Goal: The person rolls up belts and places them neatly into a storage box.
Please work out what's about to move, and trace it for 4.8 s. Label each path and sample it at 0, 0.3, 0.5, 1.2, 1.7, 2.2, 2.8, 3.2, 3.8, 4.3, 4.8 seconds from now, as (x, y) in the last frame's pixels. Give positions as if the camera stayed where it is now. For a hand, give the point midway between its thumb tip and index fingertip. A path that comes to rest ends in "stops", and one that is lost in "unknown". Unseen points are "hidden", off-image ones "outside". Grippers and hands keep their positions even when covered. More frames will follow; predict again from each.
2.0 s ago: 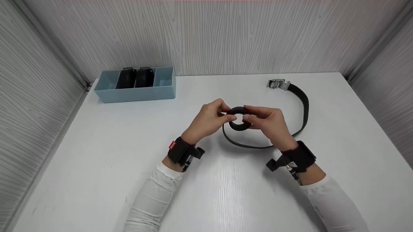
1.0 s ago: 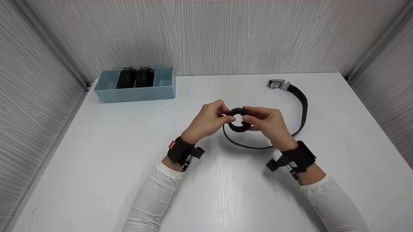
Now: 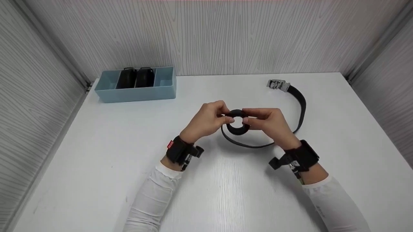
black belt with silver buckle: (237, 126) (238, 129) (239, 122) (237, 128) (236, 125) (239, 121) (238, 125) (239, 120) (241, 117) (239, 124) (239, 118)
left hand: (229, 116) (230, 117) (230, 111) (230, 115) (229, 114) (230, 110) (232, 112) (230, 110) (232, 108) (231, 112) (229, 107)
right hand: (240, 112) (239, 113) (243, 108) (239, 113) (239, 111) (242, 107) (240, 110) (243, 106) (245, 104) (241, 109) (244, 104)

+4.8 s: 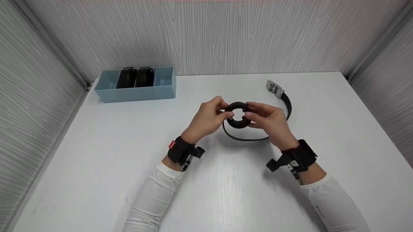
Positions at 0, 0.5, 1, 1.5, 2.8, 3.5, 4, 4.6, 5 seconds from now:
black belt with silver buckle: (238, 119) (238, 127) (237, 123) (238, 125) (236, 126) (237, 123) (237, 127) (235, 132) (238, 124)
left hand: (228, 109) (230, 113) (228, 113) (229, 113) (229, 115) (228, 113) (230, 114) (229, 118) (228, 113)
right hand: (244, 106) (240, 112) (241, 110) (241, 110) (239, 111) (241, 109) (240, 111) (237, 117) (241, 109)

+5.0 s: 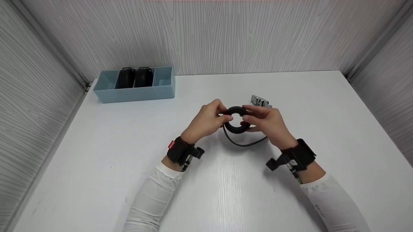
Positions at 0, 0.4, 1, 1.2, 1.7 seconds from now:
black belt with silver buckle: (237, 124) (236, 132) (236, 124) (237, 132) (237, 124)
right hand: (240, 109) (237, 117) (239, 110) (237, 116) (241, 108)

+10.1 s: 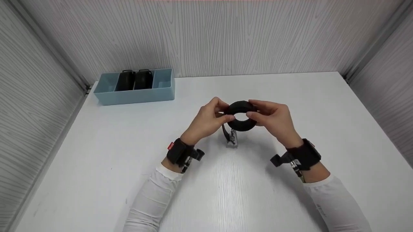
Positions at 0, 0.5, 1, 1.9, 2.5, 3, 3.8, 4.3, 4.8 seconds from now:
black belt with silver buckle: (241, 119) (238, 119) (237, 127) (235, 128) (235, 128) (235, 126) (236, 121) (232, 117) (235, 123)
right hand: (245, 105) (245, 105) (240, 111) (238, 114) (238, 114) (239, 113) (240, 110) (240, 106) (236, 113)

